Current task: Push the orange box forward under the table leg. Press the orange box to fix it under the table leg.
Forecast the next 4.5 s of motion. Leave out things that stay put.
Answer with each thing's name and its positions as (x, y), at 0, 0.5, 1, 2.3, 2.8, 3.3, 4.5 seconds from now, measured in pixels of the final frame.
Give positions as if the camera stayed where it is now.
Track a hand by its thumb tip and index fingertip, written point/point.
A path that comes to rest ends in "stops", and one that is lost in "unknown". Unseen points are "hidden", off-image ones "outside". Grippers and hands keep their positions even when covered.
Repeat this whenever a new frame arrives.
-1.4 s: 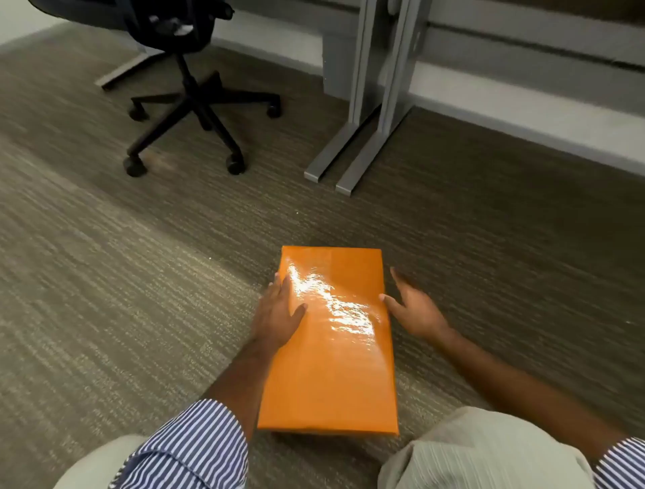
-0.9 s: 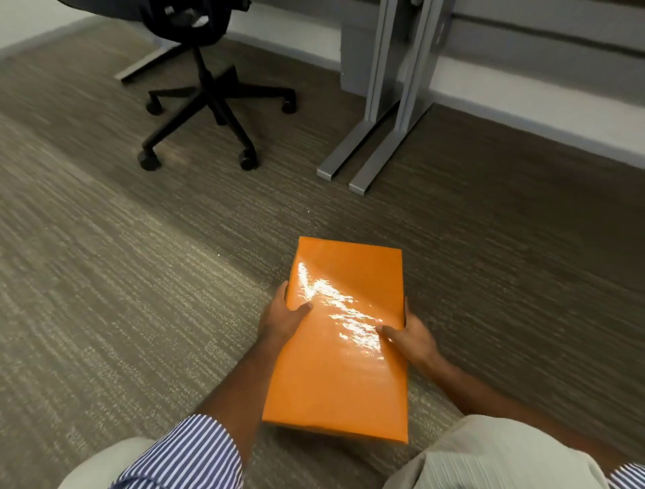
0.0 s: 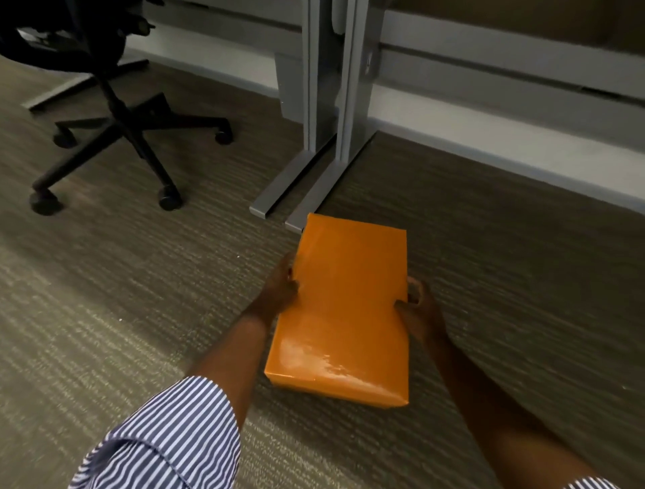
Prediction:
orange box: (346, 308) (343, 304) (325, 278) (343, 288) (353, 224) (354, 198) (362, 189)
left hand: (292, 285)/(293, 257) (301, 297)/(287, 273) (289, 285)/(285, 253) (316, 376)/(347, 309) unknown
right hand: (396, 300)/(405, 278) (387, 313)/(406, 278) (361, 270)/(358, 241) (332, 389)/(330, 334) (341, 286)/(335, 253) (337, 247)/(347, 212) (350, 228)/(370, 202)

